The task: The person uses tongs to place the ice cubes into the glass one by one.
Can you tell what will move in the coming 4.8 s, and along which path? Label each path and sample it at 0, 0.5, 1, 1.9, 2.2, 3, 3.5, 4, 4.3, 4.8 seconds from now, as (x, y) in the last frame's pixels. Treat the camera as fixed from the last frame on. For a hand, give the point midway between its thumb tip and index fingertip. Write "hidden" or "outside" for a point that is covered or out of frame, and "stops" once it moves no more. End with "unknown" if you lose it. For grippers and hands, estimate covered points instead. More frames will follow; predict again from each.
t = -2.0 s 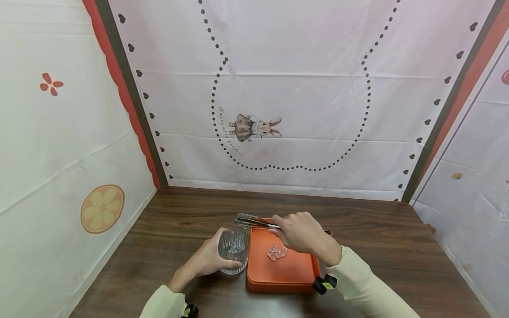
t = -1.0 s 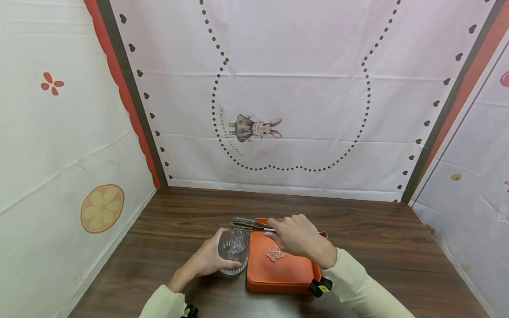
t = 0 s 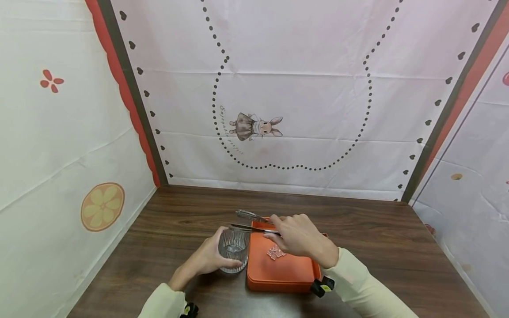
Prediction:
metal tongs: (268, 226) (285, 226) (294, 229) (298, 239) (297, 238) (295, 241) (293, 241) stops
right hand: (260, 230) (275, 228) (285, 232) (289, 242) (288, 243) (289, 247) (287, 247) stops

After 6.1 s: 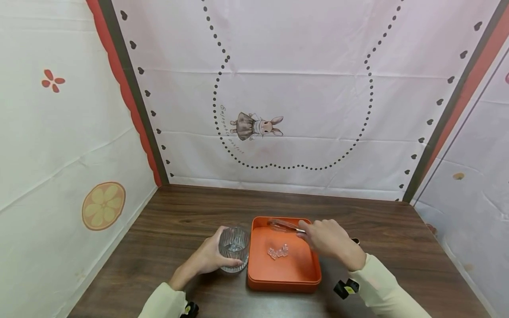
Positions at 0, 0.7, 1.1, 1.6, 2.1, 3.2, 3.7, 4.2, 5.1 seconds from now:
metal tongs: (298, 229) (292, 224) (286, 222) (275, 222) (268, 222) (266, 226) (272, 224) (287, 225) (293, 234)
clear ice cube: (274, 225) (266, 218) (260, 217) (246, 218) (239, 218) (237, 221) hidden hidden hidden
right hand: (291, 233) (286, 228) (280, 226) (270, 227) (263, 227) (260, 231) (264, 229) (277, 228) (283, 236)

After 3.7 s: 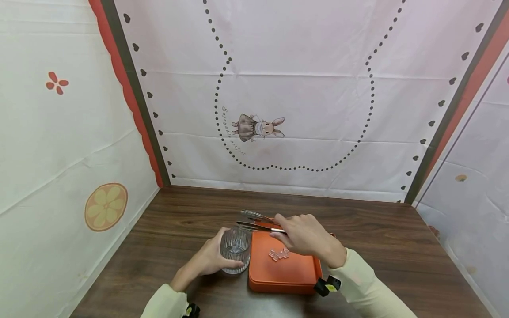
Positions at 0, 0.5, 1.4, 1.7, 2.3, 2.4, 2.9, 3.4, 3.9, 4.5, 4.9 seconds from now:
metal tongs: (273, 225) (288, 226) (294, 235) (293, 241) (292, 243) stops
right hand: (265, 230) (278, 229) (284, 237) (283, 245) (283, 246) (283, 244) (286, 246) (288, 249) (285, 252) stops

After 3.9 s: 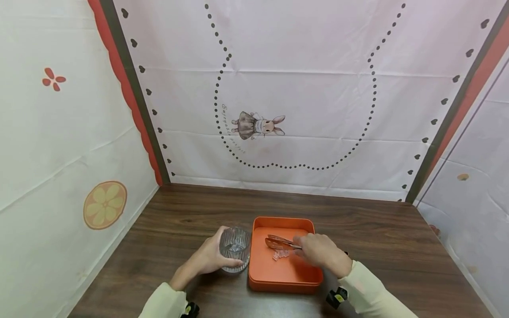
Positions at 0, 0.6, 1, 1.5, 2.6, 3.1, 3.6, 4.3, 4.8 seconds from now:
metal tongs: (293, 244) (292, 244) (293, 244) (292, 245) (294, 237) (295, 232) (293, 226) (279, 222) (271, 224)
clear ice cube: (271, 244) (271, 242) (271, 242) (271, 243) (270, 234) (271, 228) (267, 221) (251, 217) (243, 218)
right hand: (285, 251) (284, 251) (284, 251) (285, 251) (286, 242) (289, 237) (285, 232) (272, 229) (265, 230)

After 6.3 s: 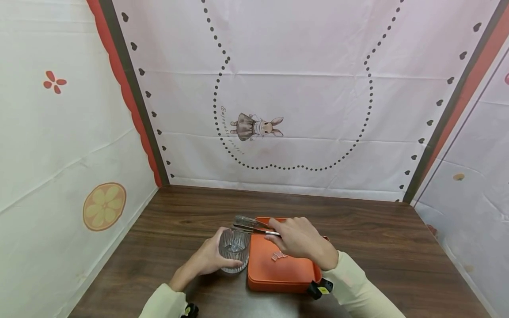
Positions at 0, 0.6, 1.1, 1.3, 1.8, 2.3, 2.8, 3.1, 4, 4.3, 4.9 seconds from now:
metal tongs: (267, 229) (288, 227) (298, 233) (300, 234) (305, 237) (307, 239) (306, 240) (304, 244) (300, 244) stops
clear ice cube: (285, 248) (285, 248) (285, 248) (285, 248) (285, 248) (285, 248) (285, 248) (282, 247) (279, 244) stops
right hand: (260, 234) (278, 232) (289, 236) (291, 238) (296, 241) (297, 244) (296, 244) (296, 247) (293, 251) stops

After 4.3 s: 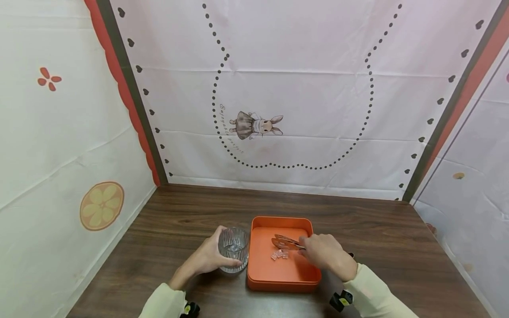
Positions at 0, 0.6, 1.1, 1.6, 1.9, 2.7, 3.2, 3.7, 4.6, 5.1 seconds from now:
metal tongs: (299, 244) (297, 245) (298, 245) (297, 245) (296, 246) (296, 241) (297, 236) (295, 231) (276, 228) (272, 228)
clear ice cube: (278, 243) (276, 242) (276, 242) (275, 243) (274, 244) (272, 238) (273, 231) (269, 225) (248, 224) (244, 223)
right hand: (291, 251) (289, 251) (289, 251) (290, 251) (288, 250) (288, 246) (290, 241) (287, 235) (270, 235) (266, 235)

